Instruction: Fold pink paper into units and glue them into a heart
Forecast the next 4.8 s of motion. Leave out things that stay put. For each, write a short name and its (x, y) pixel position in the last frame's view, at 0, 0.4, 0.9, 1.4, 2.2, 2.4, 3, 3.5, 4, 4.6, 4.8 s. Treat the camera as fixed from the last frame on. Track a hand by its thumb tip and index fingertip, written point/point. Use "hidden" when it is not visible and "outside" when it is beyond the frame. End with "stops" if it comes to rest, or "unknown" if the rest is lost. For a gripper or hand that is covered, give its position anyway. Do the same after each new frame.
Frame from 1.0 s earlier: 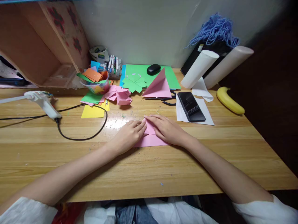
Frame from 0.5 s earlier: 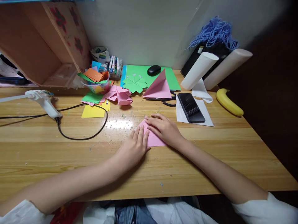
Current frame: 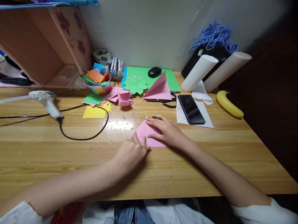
folded pink paper sheet: (149, 136) (149, 137) (148, 138) (148, 137) (149, 134) (152, 123) (149, 122) stops
left hand: (147, 147)/(142, 140) (147, 133)/(146, 126) (145, 130)/(142, 129) (139, 137)/(137, 141) (145, 130)/(143, 130) (143, 129)/(146, 126) (145, 127)/(144, 130) (143, 124)/(139, 127) (142, 122)/(136, 125) stops
right hand: (150, 135)/(146, 121) (150, 136)/(145, 122) (149, 136)/(146, 123) (150, 137)/(146, 123) (155, 127)/(155, 127) (163, 129)/(157, 129) (157, 127)/(157, 128) (155, 124)/(160, 127) stops

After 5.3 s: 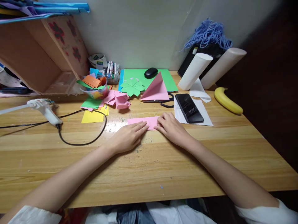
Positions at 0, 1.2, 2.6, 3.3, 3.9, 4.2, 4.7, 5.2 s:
folded pink paper sheet: (146, 123) (145, 124) (143, 136) (144, 141) (143, 146) (143, 143) (144, 145) (147, 134)
left hand: (141, 136)/(151, 127) (144, 139)/(134, 129) (142, 127)/(143, 129) (146, 131)/(145, 135) (149, 136)/(146, 138) (148, 132)/(144, 136) (148, 131)/(144, 137) (140, 125)/(145, 128)
right hand: (155, 127)/(158, 126) (161, 129)/(163, 135) (153, 129)/(149, 126) (150, 129)/(149, 134) (148, 131)/(150, 134) (148, 133)/(151, 134) (148, 134)/(150, 135) (151, 127)/(151, 128)

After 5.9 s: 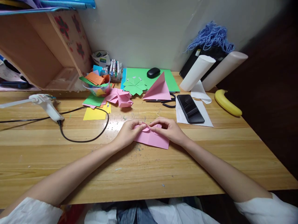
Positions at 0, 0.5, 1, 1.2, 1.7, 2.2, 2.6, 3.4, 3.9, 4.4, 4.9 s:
folded pink paper sheet: (152, 136) (151, 139) (152, 141) (152, 141) (154, 142) (150, 130) (147, 134) (149, 141) stops
left hand: (146, 125)/(147, 129) (149, 127)/(148, 131) (151, 135)/(151, 124) (151, 136)/(152, 123) (151, 135)/(154, 121) (147, 125)/(144, 116) (149, 127)/(145, 129) (151, 131)/(147, 135) (152, 134)/(148, 137) (150, 134)/(149, 130) (151, 135)/(146, 137)
right hand: (152, 129)/(150, 127) (151, 131)/(151, 133) (151, 133)/(151, 133) (151, 132)/(152, 134) (150, 129)/(151, 133) (155, 122)/(156, 124) (157, 119)/(156, 128) (156, 128)/(155, 133) (155, 135)/(155, 136) (153, 129)/(153, 130) (152, 129)/(152, 131)

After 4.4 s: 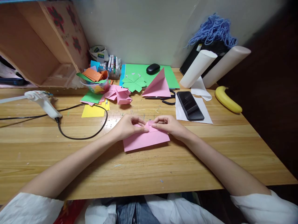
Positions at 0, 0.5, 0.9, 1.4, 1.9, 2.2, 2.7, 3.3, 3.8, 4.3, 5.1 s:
left hand: (149, 131)/(148, 127) (150, 132)/(144, 134) (148, 125)/(141, 134) (151, 134)/(150, 121) (150, 133)/(148, 121) (151, 132)/(147, 122) (150, 128)/(146, 130) (149, 124)/(147, 130) (148, 124)/(147, 129) (149, 124)/(148, 128) (148, 122)/(148, 126)
right hand: (152, 126)/(152, 127) (151, 126)/(151, 128) (151, 126)/(152, 128) (151, 125)/(153, 128) (150, 126)/(151, 128) (149, 128)/(151, 129) (150, 130)/(152, 130) (150, 127)/(154, 129) (151, 129)/(152, 129) (150, 130)/(152, 130) (149, 130)/(150, 133)

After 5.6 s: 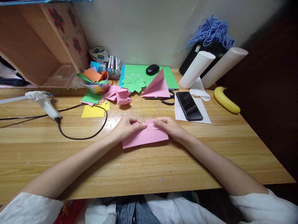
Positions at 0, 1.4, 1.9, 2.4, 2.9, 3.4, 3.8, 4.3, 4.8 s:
folded pink paper sheet: (145, 134) (143, 135) (143, 138) (141, 139) (140, 136) (139, 137) (142, 137) (145, 141) (145, 140)
right hand: (153, 121)/(152, 130) (152, 127)/(151, 124) (153, 127)/(149, 125) (153, 129)/(148, 127) (151, 129)/(151, 128) (151, 129)/(151, 129) (151, 126)/(154, 126) (149, 127)/(152, 127) (151, 126)/(152, 127)

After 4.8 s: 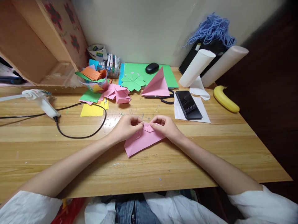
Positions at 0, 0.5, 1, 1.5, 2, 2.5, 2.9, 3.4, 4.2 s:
folded pink paper sheet: (144, 139) (145, 139) (144, 138) (144, 136) (145, 127) (147, 129) (149, 132) (149, 136) (149, 140)
left hand: (144, 125)/(145, 129) (147, 127)/(146, 131) (147, 127)/(146, 131) (147, 125)/(146, 129) (144, 120)/(143, 114) (145, 124)/(143, 116) (143, 118)/(140, 127) (146, 127)/(146, 130) (145, 129)/(143, 133)
right hand: (150, 125)/(151, 126) (148, 127)/(150, 127) (148, 128)/(151, 127) (149, 127)/(152, 128) (152, 120)/(154, 123) (151, 123)/(151, 125) (150, 123)/(149, 125) (149, 126)/(148, 129) (148, 130)/(148, 132)

